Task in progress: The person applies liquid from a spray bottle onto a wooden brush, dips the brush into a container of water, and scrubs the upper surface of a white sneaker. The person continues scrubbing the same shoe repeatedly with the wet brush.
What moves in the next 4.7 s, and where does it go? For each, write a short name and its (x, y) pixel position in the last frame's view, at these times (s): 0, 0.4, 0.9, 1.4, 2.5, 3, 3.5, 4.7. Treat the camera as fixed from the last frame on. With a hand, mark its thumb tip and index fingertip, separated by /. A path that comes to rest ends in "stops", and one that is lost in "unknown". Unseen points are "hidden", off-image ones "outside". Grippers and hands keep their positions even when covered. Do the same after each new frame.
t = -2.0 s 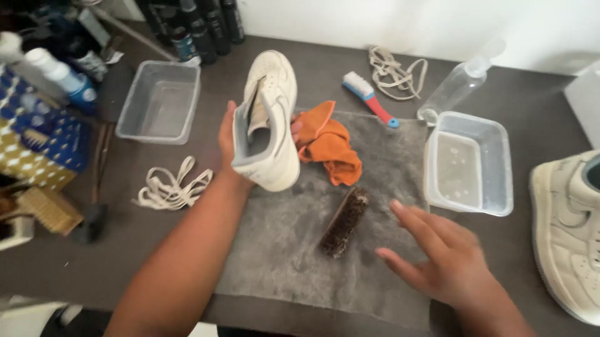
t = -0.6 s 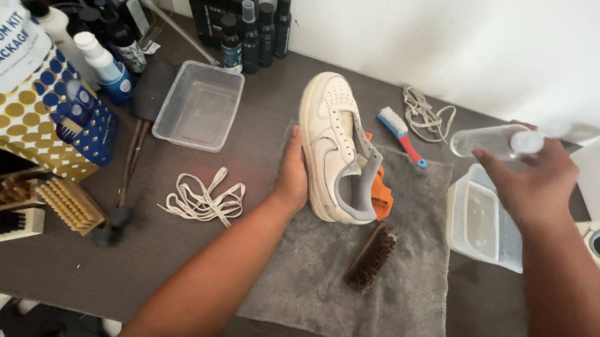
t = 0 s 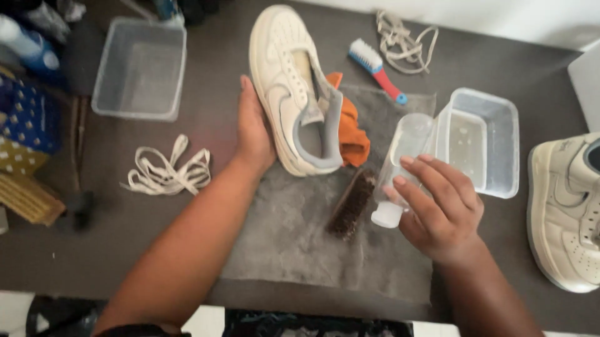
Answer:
clear plastic bottle with white cap: (405, 164) (403, 175) (400, 179) (408, 180) (409, 162) (420, 148) (430, 143) (492, 55)
right hand: (391, 186)/(399, 180) (402, 206)/(384, 197) (384, 206)/(372, 202) (393, 205)/(375, 201) (378, 186)/(371, 186) (393, 177)/(376, 168) (407, 171)/(383, 160) (478, 67)/(538, 25)

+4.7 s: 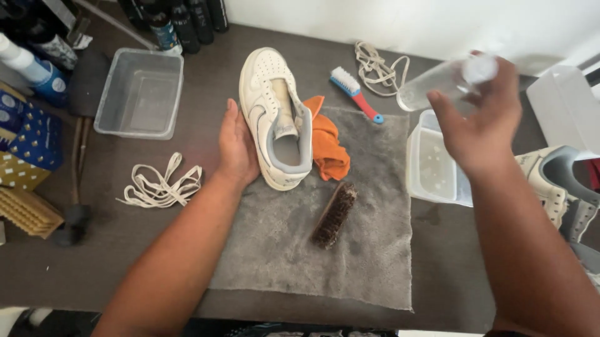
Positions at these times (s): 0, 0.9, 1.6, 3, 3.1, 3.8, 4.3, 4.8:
clear plastic bottle with white cap: (444, 82) (415, 80) stops
wooden brush with dark bristles: (335, 215) (335, 215) (335, 215) (347, 220) (345, 220) (415, 207) (445, 156) (436, 162)
right hand: (434, 92)/(477, 59) (409, 80)/(442, 64) (339, 266)/(358, 178) (344, 270)/(352, 193) (346, 272)/(348, 192) (410, 269)/(423, 176) (439, 186)/(440, 133) (426, 188)/(427, 140)

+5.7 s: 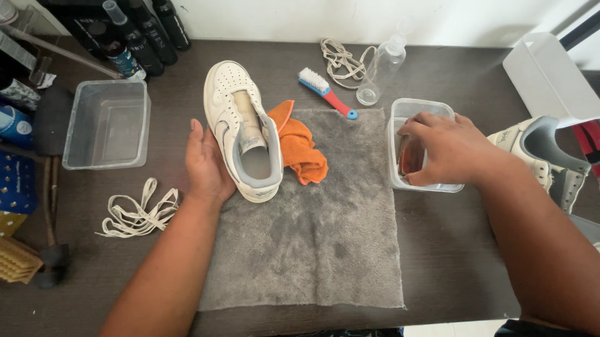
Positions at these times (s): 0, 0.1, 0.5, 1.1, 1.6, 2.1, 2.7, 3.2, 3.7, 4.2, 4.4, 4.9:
wooden brush with dark bristles: (412, 153) (411, 153) (416, 149) (443, 114) (432, 117) stops
right hand: (406, 180)/(399, 134) (406, 180)/(400, 135) (411, 178)/(406, 127) (421, 143)/(439, 103) (413, 145)/(427, 105) (414, 146)/(428, 105) (413, 147)/(425, 105) (414, 150)/(424, 105) stops

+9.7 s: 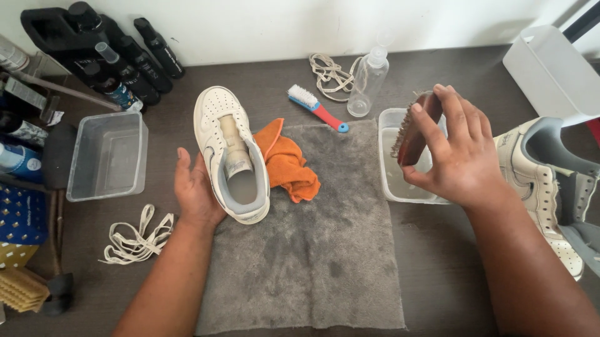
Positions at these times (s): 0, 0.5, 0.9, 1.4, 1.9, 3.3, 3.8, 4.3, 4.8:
wooden brush with dark bristles: (417, 128) (419, 127) (420, 126) (421, 125) (425, 124) (439, 123) (438, 125) (441, 122) (451, 119)
right hand: (408, 163)/(416, 108) (404, 160)/(445, 95) (405, 161)/(444, 100) (404, 160)/(453, 96) (408, 163)/(450, 118) (408, 158)/(466, 108) (412, 160)/(461, 104) (412, 159)/(466, 112) (411, 150)/(485, 108)

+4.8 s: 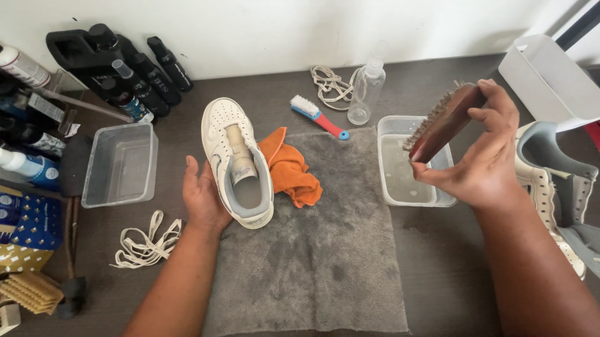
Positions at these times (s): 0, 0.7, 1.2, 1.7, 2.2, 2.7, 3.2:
white sneaker: (237, 163) (237, 163) (236, 162) (236, 163) (235, 163) (235, 164) (255, 186)
wooden brush with dark bristles: (443, 124) (450, 127) (451, 127) (459, 131) (444, 145) (447, 164) (456, 162)
left hand: (190, 158)/(229, 143) (190, 157)/(230, 142) (189, 157)/(230, 142) (190, 157)/(230, 142) (188, 158)/(229, 141) (190, 159)/(226, 136) (238, 172)/(253, 164)
right hand: (407, 154)/(474, 113) (411, 153)/(454, 103) (414, 166)/(464, 121) (416, 164)/(469, 121) (405, 177)/(453, 130) (408, 185)/(454, 155) (416, 189)/(468, 152)

